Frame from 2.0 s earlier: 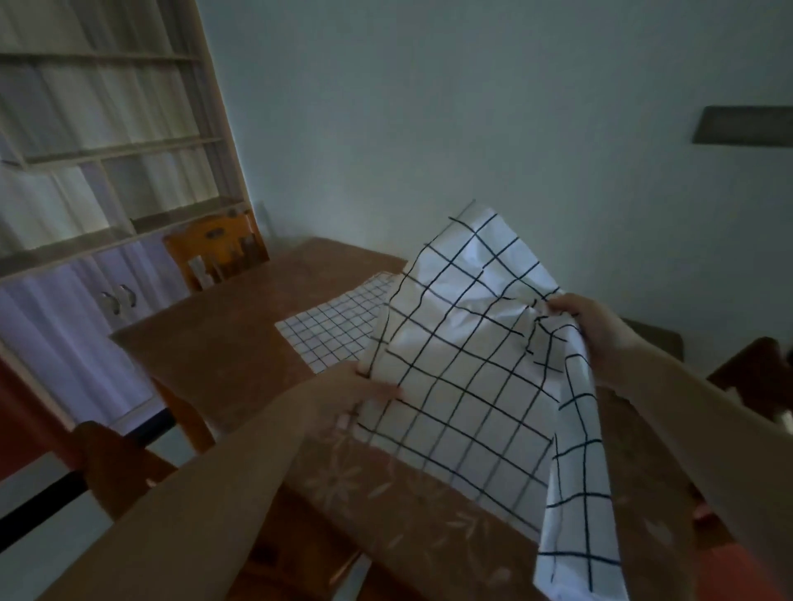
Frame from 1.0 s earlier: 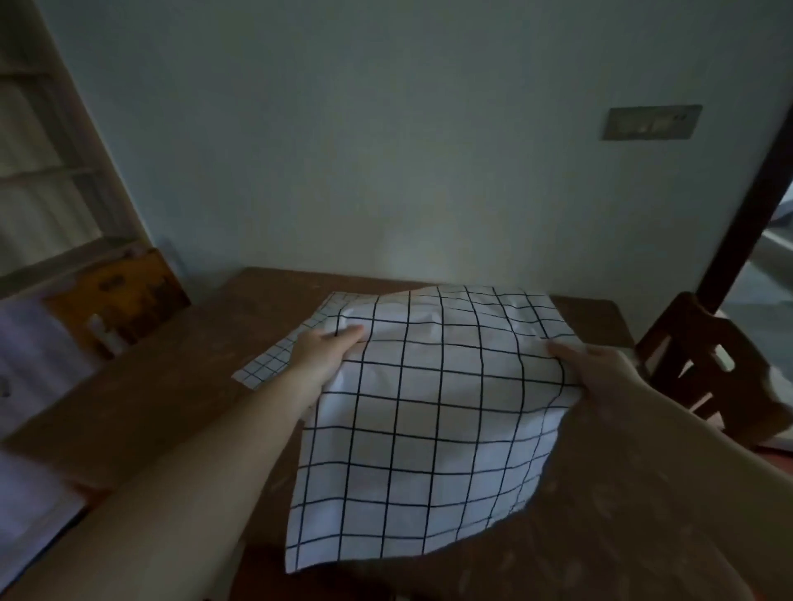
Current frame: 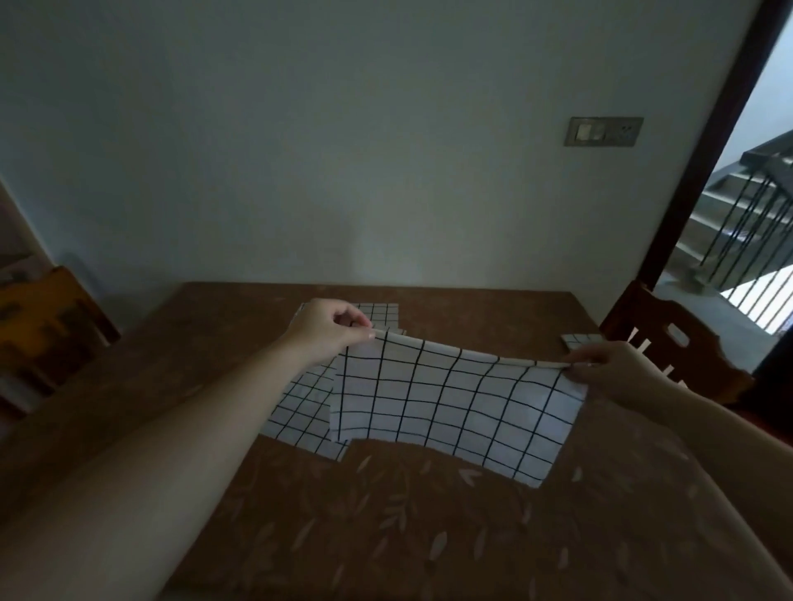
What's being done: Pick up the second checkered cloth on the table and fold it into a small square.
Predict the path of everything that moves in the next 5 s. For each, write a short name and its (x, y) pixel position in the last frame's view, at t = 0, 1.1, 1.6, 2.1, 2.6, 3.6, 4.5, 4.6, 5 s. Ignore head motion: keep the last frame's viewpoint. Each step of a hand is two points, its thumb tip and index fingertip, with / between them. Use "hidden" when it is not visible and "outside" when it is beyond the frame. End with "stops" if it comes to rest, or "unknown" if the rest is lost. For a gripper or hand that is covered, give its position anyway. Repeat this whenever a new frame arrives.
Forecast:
white checkered cloth: (456, 399) (389, 365) (375, 337) (370, 327) (359, 359) (365, 358) (355, 353) (369, 342) (357, 362)
left hand: (377, 334)/(372, 330) (341, 294)/(300, 300) (284, 236)/(291, 234) (264, 207)/(264, 255) (267, 234)/(267, 263) (365, 148)/(347, 184) (314, 162)/(318, 206) (238, 194)/(283, 241) (292, 331)/(316, 341)
right hand: (564, 370)/(562, 367) (419, 233)/(436, 270) (451, 226)/(444, 241) (462, 218)/(458, 265) (447, 219)/(453, 264) (453, 279)/(469, 330) (401, 273)/(423, 314) (393, 253)/(396, 295) (404, 273)/(412, 303)

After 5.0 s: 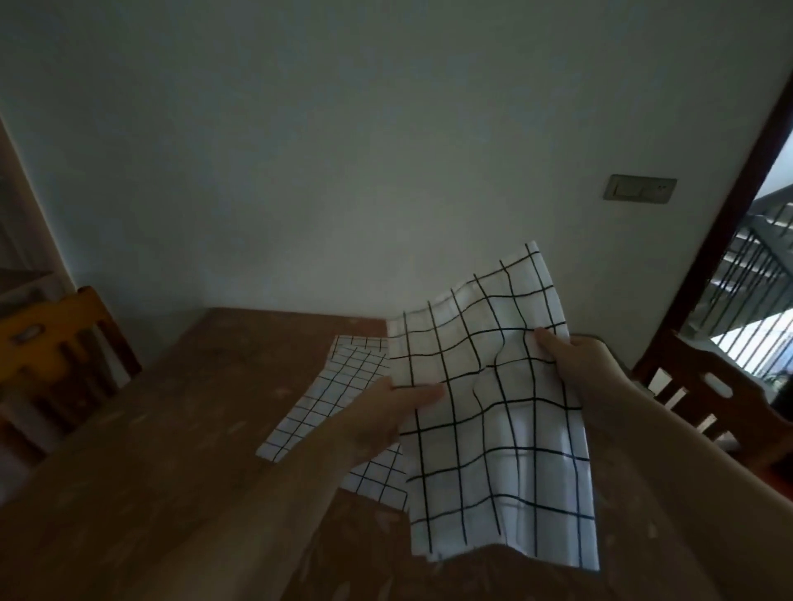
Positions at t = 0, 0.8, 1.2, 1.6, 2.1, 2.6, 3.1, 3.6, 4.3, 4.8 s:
white checkered cloth: (493, 415) (433, 402) (439, 389) (466, 430) (449, 384) (448, 413) (461, 423) (458, 434) (486, 402) (458, 352)
left hand: (440, 382)/(448, 391) (384, 362)/(363, 357) (361, 345)/(342, 345) (464, 326)/(436, 350) (406, 311)/(413, 329) (391, 310)/(417, 319) (436, 309)/(454, 325) (439, 291)/(439, 325) (434, 393)/(375, 410) (416, 317)/(414, 342)
right hand: (534, 325)/(533, 354) (514, 369)/(508, 351) (513, 343)/(507, 351) (451, 321)/(450, 324) (495, 338)/(500, 344) (496, 348)/(495, 335) (464, 332)/(494, 362) (474, 291)/(512, 335) (519, 266)/(563, 313) (579, 273)/(517, 306)

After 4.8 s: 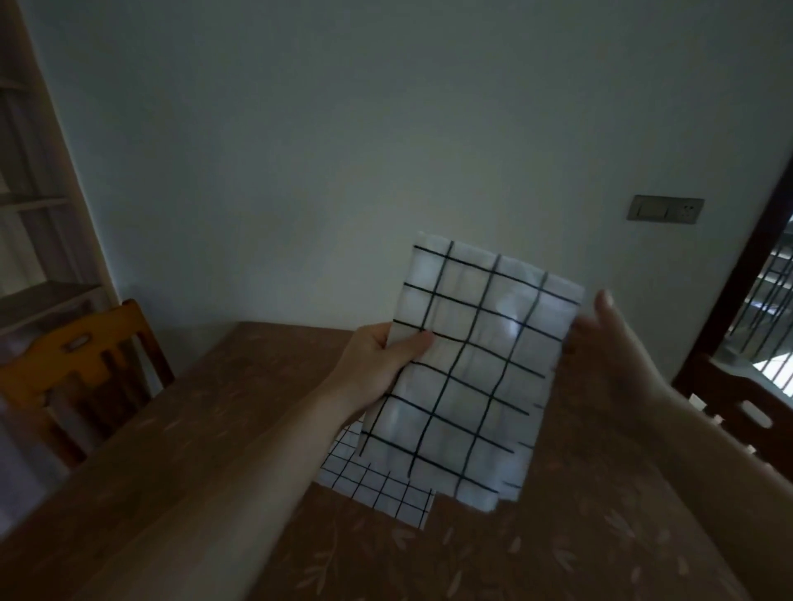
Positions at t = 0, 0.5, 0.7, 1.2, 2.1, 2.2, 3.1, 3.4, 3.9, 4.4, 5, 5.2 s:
white checkered cloth: (471, 369) (466, 380) (467, 380) (467, 410) (458, 443) (460, 446) (449, 442) (448, 433) (425, 412) (412, 414) (464, 385) (463, 384)
left hand: (431, 335)/(429, 358) (407, 365)/(417, 364) (394, 364)/(412, 360) (409, 371)/(413, 370) (437, 375)/(421, 381) (439, 379)/(425, 378) (437, 360)/(434, 374) (422, 332)/(419, 353) (417, 306)/(404, 336) (405, 303)/(393, 332) (429, 355)/(446, 376) (429, 369)/(432, 380)
right hand: (587, 295)/(528, 326) (501, 372)/(492, 380) (490, 390)/(481, 372) (528, 393)/(502, 393) (462, 335)/(488, 382) (462, 333)/(486, 379) (454, 345)/(464, 378) (461, 354)/(487, 404) (460, 372)/(497, 421) (458, 392)/(504, 438) (473, 348)/(478, 375) (491, 380)/(476, 386)

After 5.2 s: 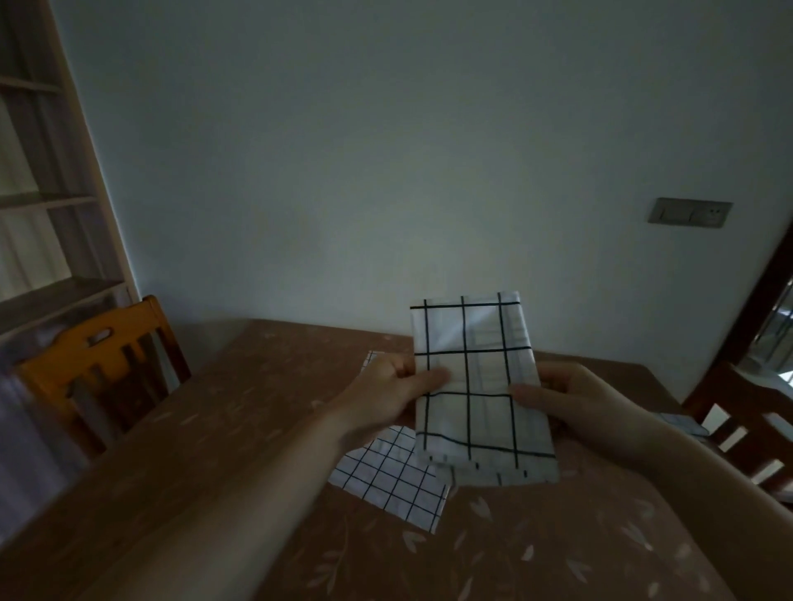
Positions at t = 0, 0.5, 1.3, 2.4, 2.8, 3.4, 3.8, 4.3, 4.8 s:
white checkered cloth: (481, 389) (494, 389) (472, 405) (475, 387) (475, 422) (436, 499) (417, 600) outside outside
left hand: (446, 373)/(449, 384) (456, 393)/(476, 387) (443, 381)/(448, 379) (437, 371)/(437, 391) (434, 404)/(436, 410) (409, 528)/(412, 492) outside outside/(386, 600) outside
right hand: (510, 386)/(494, 391) (519, 401)/(494, 384) (531, 415)/(502, 415) (492, 408)/(479, 415) (503, 417)/(499, 426) (452, 517)/(450, 508) outside/(435, 598) outside outside

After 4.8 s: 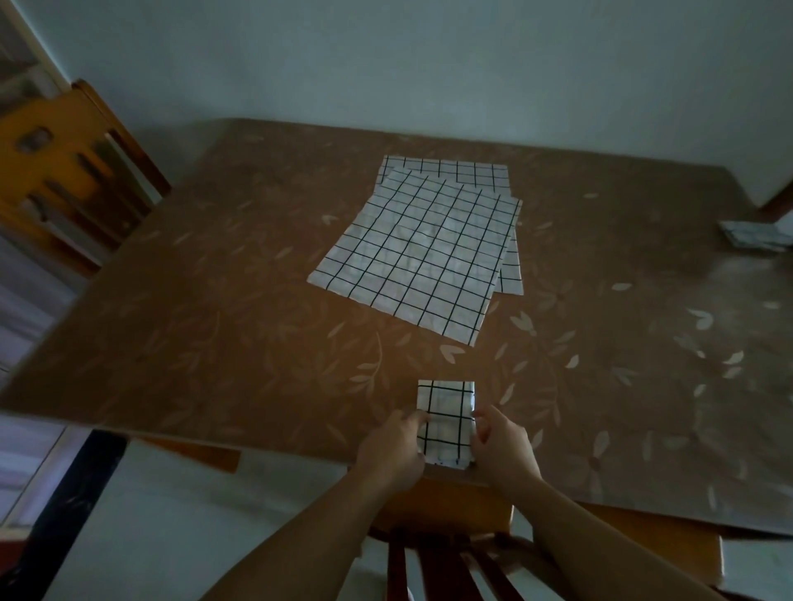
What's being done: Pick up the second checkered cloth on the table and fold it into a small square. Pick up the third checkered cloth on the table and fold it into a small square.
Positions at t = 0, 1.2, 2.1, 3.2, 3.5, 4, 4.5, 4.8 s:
white checkered cloth: (445, 423) (446, 404) stops
white checkered cloth: (419, 252) (419, 252) (422, 257) (624, 346) (720, 465) (468, 434) (255, 415) (260, 361)
left hand: (421, 445)/(432, 407) (382, 264)/(375, 217) (387, 273)/(379, 257) (728, 240)/(684, 198) outside/(723, 184) (457, 214)/(451, 89) (219, 205)/(282, 16) (133, 173)/(189, 51)
right hand: (474, 429)/(465, 417) (491, 270)/(521, 235) (439, 283)/(447, 269) unknown

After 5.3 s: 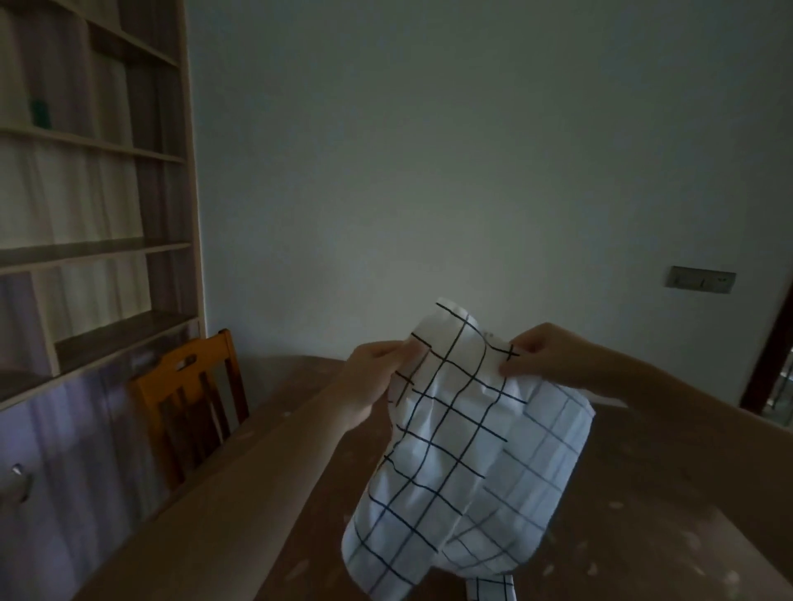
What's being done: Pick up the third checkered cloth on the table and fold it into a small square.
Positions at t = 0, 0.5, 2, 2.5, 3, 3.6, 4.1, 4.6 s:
white checkered cloth: (458, 452) (450, 429) (480, 433) (491, 425) (471, 452) (516, 436) (528, 429) (496, 420)
left hand: (420, 343)/(421, 357) (425, 347)/(425, 355) (428, 332)/(428, 332) (430, 327)/(436, 335) (498, 357)/(485, 378) (435, 368)/(409, 403) (473, 355)/(478, 373) (437, 357)/(449, 367)
right hand: (496, 367)/(524, 372) (522, 360)/(570, 364) (553, 317)/(543, 330) (566, 311)/(558, 332) (508, 311)/(495, 317) (575, 262)/(598, 300) (533, 315)/(557, 339) (581, 322)/(577, 324)

